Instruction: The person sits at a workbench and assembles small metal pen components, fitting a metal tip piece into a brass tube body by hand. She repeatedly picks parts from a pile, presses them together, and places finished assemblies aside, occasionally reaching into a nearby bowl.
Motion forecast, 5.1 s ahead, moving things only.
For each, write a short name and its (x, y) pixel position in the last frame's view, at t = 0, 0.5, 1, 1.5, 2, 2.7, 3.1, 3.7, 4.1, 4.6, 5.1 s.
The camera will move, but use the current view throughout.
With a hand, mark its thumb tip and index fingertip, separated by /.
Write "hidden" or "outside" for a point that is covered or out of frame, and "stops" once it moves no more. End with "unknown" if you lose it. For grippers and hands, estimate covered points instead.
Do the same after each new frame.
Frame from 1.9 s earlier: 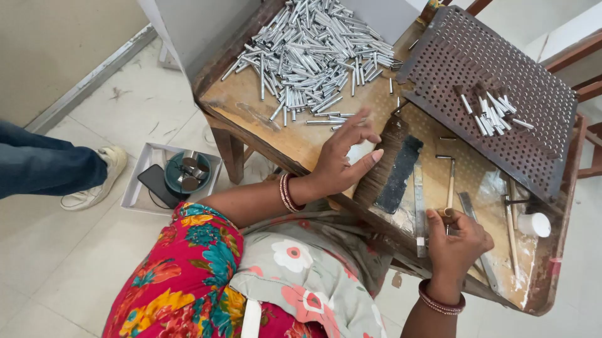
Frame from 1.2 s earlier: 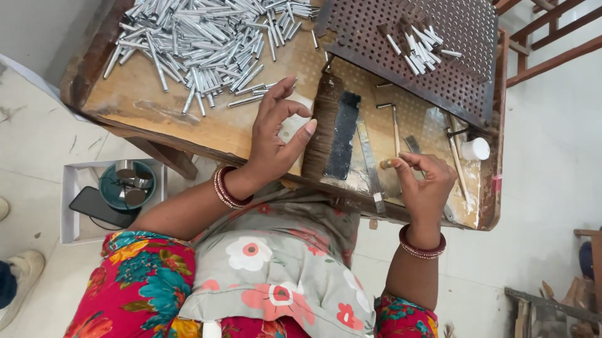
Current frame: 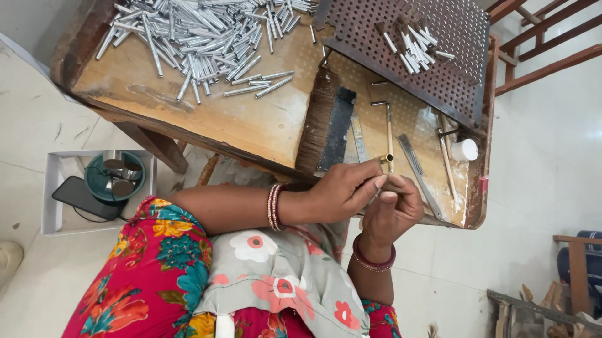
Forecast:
small tuft of brown bristles: (388, 185) (375, 179) (362, 181) hidden hidden (372, 186) (371, 189) (372, 186) (375, 190) (356, 175) (337, 148)
silver metal ferrule tube: hidden hidden hidden hidden (315, 83) (359, 182) (359, 184) (354, 181) (358, 187) (353, 177) (333, 138)
thin wooden rod with metal tips: (389, 139) (389, 139) (389, 139) (389, 139) (389, 139) (389, 139) (389, 139) (389, 139) (389, 139) (389, 139) (406, 150)
left hand: (382, 180)/(375, 182) (365, 173)/(361, 173) (359, 175)/(358, 178) (269, 82)/(268, 79) (311, 86)/(313, 74) (349, 185)/(356, 174) (350, 188)/(353, 178) (347, 182)/(351, 175) (351, 189)/(354, 183) (349, 182)/(354, 174) (332, 143)/(332, 142)
right hand: (391, 197)/(392, 180) (377, 180)/(408, 159) (367, 174)/(371, 176) (403, 180)/(403, 178) (396, 178)/(397, 177) (385, 189)/(379, 181) (375, 191)/(376, 185) (378, 198)/(385, 183) (360, 236)/(394, 185) (356, 194)/(361, 186) (409, 162)/(413, 163)

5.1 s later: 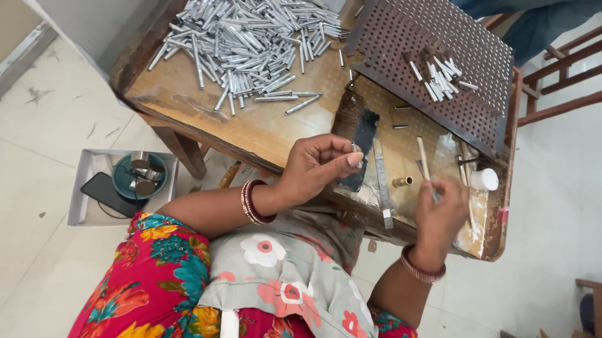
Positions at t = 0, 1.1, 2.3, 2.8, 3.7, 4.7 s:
small tuft of brown bristles: (358, 163) (364, 161) (382, 192) (389, 198) (391, 220) hidden
silver metal ferrule tube: (356, 153) (366, 168) (378, 201) (389, 208) (393, 233) hidden
loose batch of brown bristles: (347, 116) (347, 116) (347, 116) (347, 116) (347, 116) (348, 130)
left hand: (354, 158)/(355, 157) (364, 174)/(366, 173) (370, 197)/(375, 191) (381, 212)/(385, 212) (353, 241)/(352, 240) (337, 172)/(355, 100)
right hand: (428, 183)/(432, 184) (424, 196)/(434, 187) (371, 207)/(380, 206) (375, 223)/(388, 224) (395, 239)/(397, 234) (372, 137)/(377, 108)

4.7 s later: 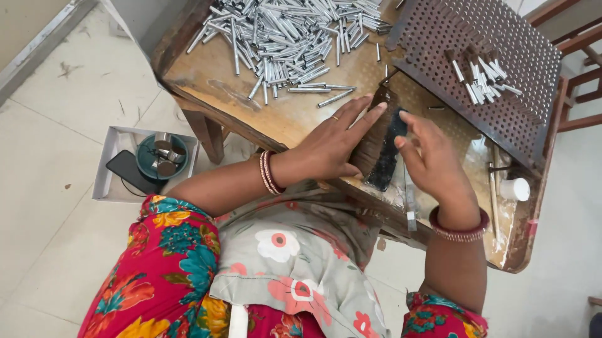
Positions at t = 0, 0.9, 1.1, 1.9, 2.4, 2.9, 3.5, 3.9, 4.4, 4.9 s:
loose batch of brown bristles: (373, 134) (374, 143) (372, 142) (373, 138) (373, 133) (369, 128) (447, 130) (566, 235) (538, 219) (488, 151)
left hand: (357, 177)/(383, 103) (365, 173)/(381, 93) (366, 175)/(383, 95) (389, 94)/(395, 82) (376, 98)/(387, 80) (364, 96)/(377, 78) (331, 102)/(345, 74) (378, 125)/(380, 98) (458, 205)/(464, 204) (453, 220)/(469, 215)
right hand: (397, 143)/(405, 113) (372, 180)/(384, 99) (367, 186)/(386, 100) (366, 169)/(381, 101) (374, 144)/(373, 118) (378, 135)/(377, 122) (432, 142)/(435, 121) (552, 234)/(559, 223) (526, 219)/(534, 208) (497, 163)/(500, 141)

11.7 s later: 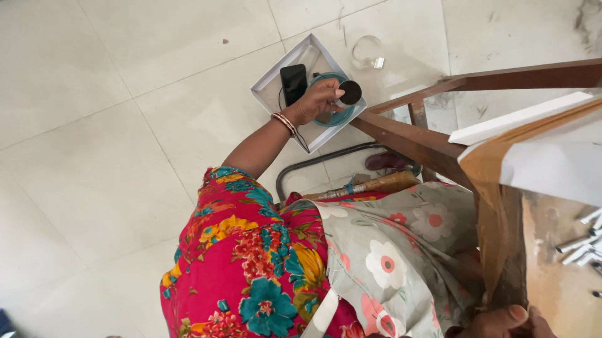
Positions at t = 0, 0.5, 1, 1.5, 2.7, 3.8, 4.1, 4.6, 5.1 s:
round bundle of brown bristles: (349, 93) (394, 185) (487, 324) outside (487, 328) (509, 318) (524, 282) (534, 288) (512, 306)
white bristle bundle wrapper: (340, 101) (394, 190) (484, 327) outside hidden outside outside hidden hidden
left hand: (341, 90)/(334, 94) (376, 201)/(413, 172) outside outside/(576, 334) (490, 332)/outside outside/(588, 304) (520, 308)/(565, 267) (506, 292)/outside (489, 289)/(570, 320)
right hand: (523, 312)/(534, 314) (472, 267)/(485, 268) outside/(497, 327) outside (486, 334)/(499, 322) outside outside outside (500, 321)/outside

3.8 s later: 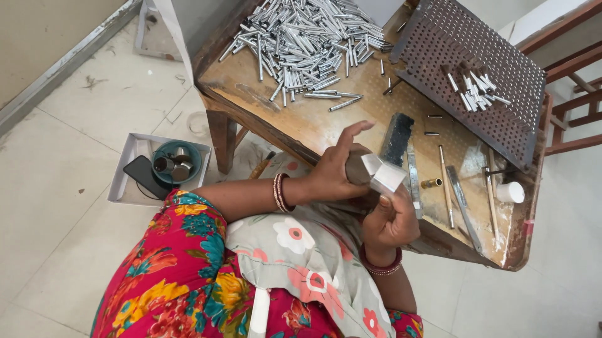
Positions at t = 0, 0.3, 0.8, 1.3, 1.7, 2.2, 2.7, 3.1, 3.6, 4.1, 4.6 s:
round bundle of brown bristles: (357, 169) (354, 146) (368, 145) (378, 168) (378, 161) (371, 154) (373, 153) (371, 156) (371, 139) stops
white bristle bundle wrapper: (384, 174) (446, 217) hidden hidden hidden hidden hidden hidden hidden hidden hidden
left hand: (371, 186)/(368, 122) (361, 159)/(364, 120) (361, 162)/(389, 112) (359, 171)/(404, 146) (359, 174)/(410, 117) (356, 172)/(383, 117) (361, 163)/(370, 142) (357, 177)/(381, 128) (378, 120)/(372, 101) (382, 118)/(372, 99) (379, 123)/(377, 104)
right hand: (383, 195)/(387, 186) (449, 230)/(447, 231) (385, 189)/(408, 175) (369, 179)/(392, 162) (369, 178)/(408, 141) (370, 171)/(374, 142) (373, 165)/(375, 142) (412, 120)/(419, 101) (382, 131)/(383, 101) (381, 171)/(392, 154) (359, 158)/(375, 128)

